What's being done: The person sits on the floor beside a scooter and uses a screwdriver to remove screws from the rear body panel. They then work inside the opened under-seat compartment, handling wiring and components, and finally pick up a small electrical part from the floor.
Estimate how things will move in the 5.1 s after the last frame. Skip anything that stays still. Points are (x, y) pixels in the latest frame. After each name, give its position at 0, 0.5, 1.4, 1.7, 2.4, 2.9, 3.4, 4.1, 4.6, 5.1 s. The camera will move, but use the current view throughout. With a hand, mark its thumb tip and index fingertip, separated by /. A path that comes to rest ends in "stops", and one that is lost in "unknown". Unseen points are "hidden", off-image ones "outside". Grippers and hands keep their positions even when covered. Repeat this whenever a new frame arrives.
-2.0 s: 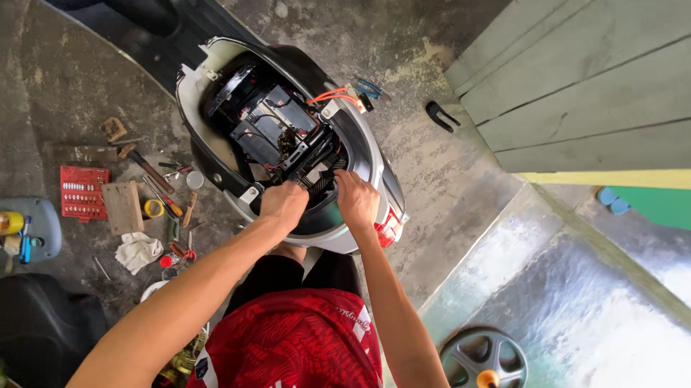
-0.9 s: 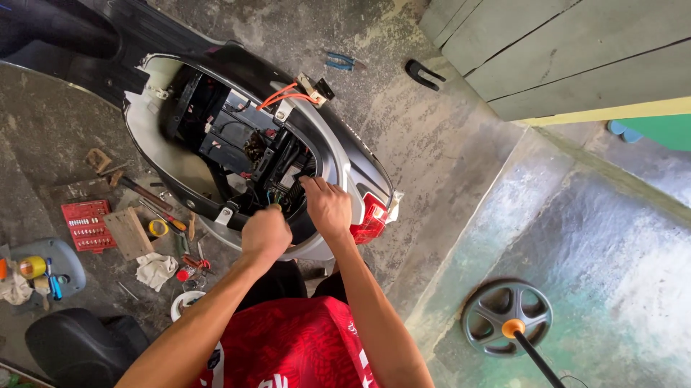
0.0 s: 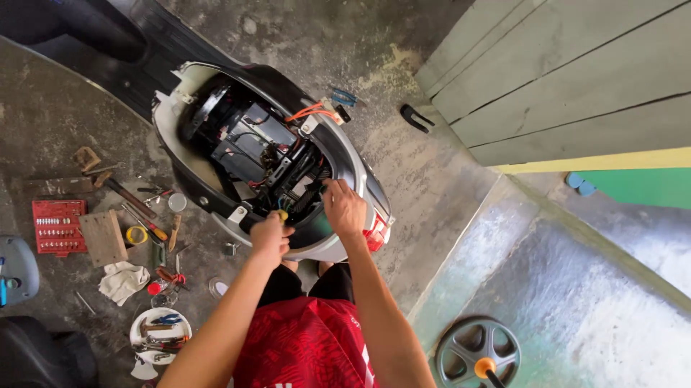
yellow and black screwdriver: (282, 216) (295, 220) (306, 231) (302, 230) stops
left hand: (278, 210)/(283, 223) (286, 226)/(295, 224) (306, 261)/(281, 238) (306, 260)/(295, 246) (301, 255)/(290, 244) (302, 258)/(290, 240) (297, 257)/(288, 243) (293, 253)/(280, 244) (300, 252)/(284, 240) (302, 253)/(288, 244)
right hand: (328, 189)/(325, 183) (300, 201)/(306, 208) (307, 216)/(314, 221) (303, 216)/(307, 221) stops

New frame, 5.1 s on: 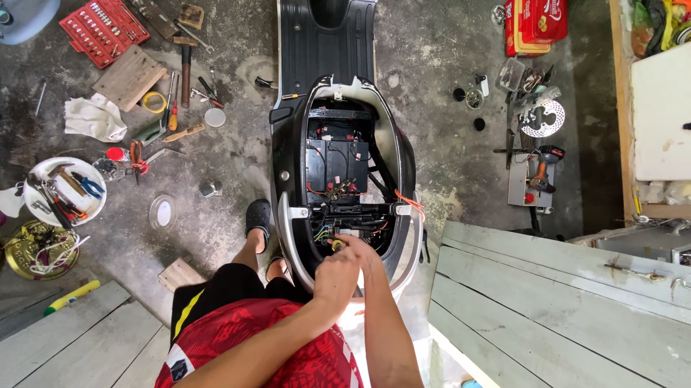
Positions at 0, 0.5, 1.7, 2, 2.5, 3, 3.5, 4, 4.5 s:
yellow and black screwdriver: (337, 245) (334, 245) (334, 249) (332, 243) (327, 241) (324, 247) (329, 249) (327, 251) (348, 256)
left hand: (341, 271)/(341, 255) (340, 266)/(336, 259) (340, 255)/(332, 265) (325, 249)/(330, 262) (312, 241)/(331, 252) (306, 251)/(324, 269) (309, 258)/(325, 271) (310, 261)/(322, 275) (350, 269)/(332, 270)
right hand: (333, 235)/(332, 241) (334, 237)/(331, 243) (341, 230)/(341, 228) (337, 238)/(341, 228) (337, 235)/(343, 231) (338, 234)/(345, 231) (335, 235)/(343, 229) (356, 225)/(357, 231) (401, 243)/(394, 239)

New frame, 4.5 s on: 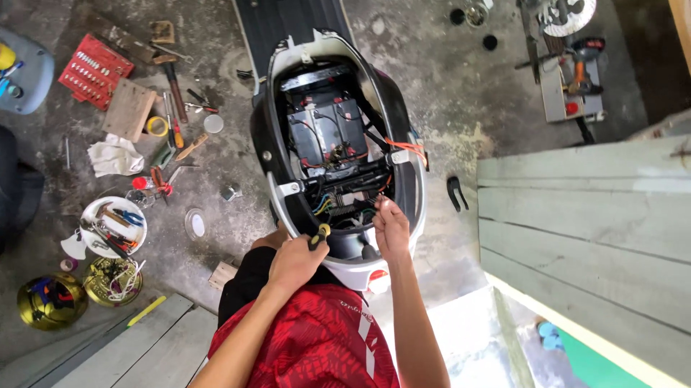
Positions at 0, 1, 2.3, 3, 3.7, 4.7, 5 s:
yellow and black screwdriver: (324, 230) (333, 223) hidden (333, 223) (335, 208) (337, 207) (337, 202)
left hand: (325, 243)/(314, 248) (337, 234)/(319, 242) unknown
right hand: (387, 202)/(378, 200) (405, 205)/(403, 203) (388, 205)/(390, 212) (352, 202)/(351, 203) (339, 212)/(332, 227) (339, 212)/(339, 219) (340, 208)/(334, 213)

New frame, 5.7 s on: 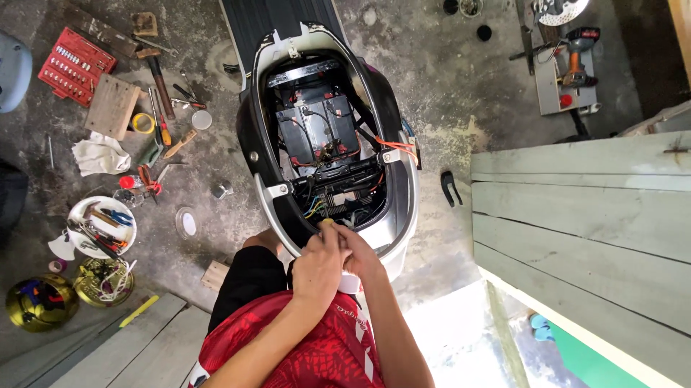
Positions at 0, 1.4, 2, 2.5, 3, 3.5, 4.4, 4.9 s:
yellow and black screwdriver: (327, 223) hidden hidden (324, 221) (321, 225) (320, 227) (314, 230) (307, 229)
left hand: (347, 245)/(323, 249) (325, 240)/(321, 224) (338, 236)/(336, 230) (333, 243)/(325, 238) (337, 246)/(318, 243) (337, 251)/(318, 253) (327, 252)/(316, 247) (331, 241)/(309, 244)
right hand: (335, 223)/(326, 230) (333, 218)/(322, 227) (343, 215)/(337, 222) (337, 220)/(328, 225) (333, 220)/(325, 226) (333, 223)/(326, 228) (325, 226)/(324, 234) (326, 215)/(328, 208)

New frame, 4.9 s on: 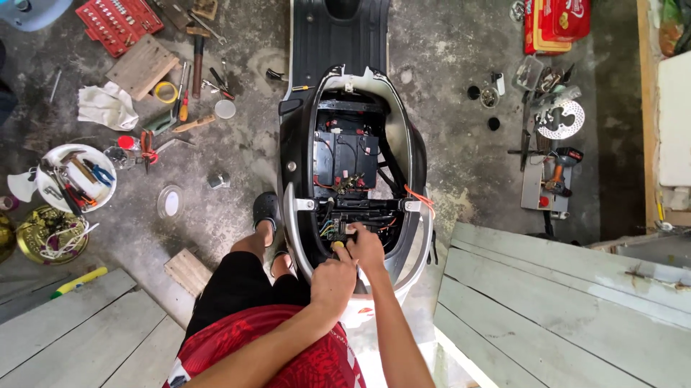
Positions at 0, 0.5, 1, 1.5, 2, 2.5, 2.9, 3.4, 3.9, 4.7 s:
yellow and black screwdriver: (338, 247) (340, 244) (339, 246) (323, 236) (309, 243) (298, 241) (355, 256) (408, 296) (395, 269) (432, 296)
left hand: (358, 265)/(336, 261) (339, 261)/(336, 250) (340, 258)/(333, 254) (319, 238)/(301, 260) (289, 250)/(281, 259) (270, 252)/(278, 265) (317, 273)/(324, 275) (320, 270)/(300, 288) (294, 245)/(265, 252) (384, 223)/(383, 227)
right hand: (350, 237)/(352, 232) (343, 235)/(344, 226) (343, 234)/(343, 228) (345, 234)/(343, 229) (344, 230)/(346, 225) (389, 233)/(387, 238) (391, 247)/(378, 258) (431, 271)/(416, 286) (412, 261)/(391, 269) (445, 299)/(426, 292)

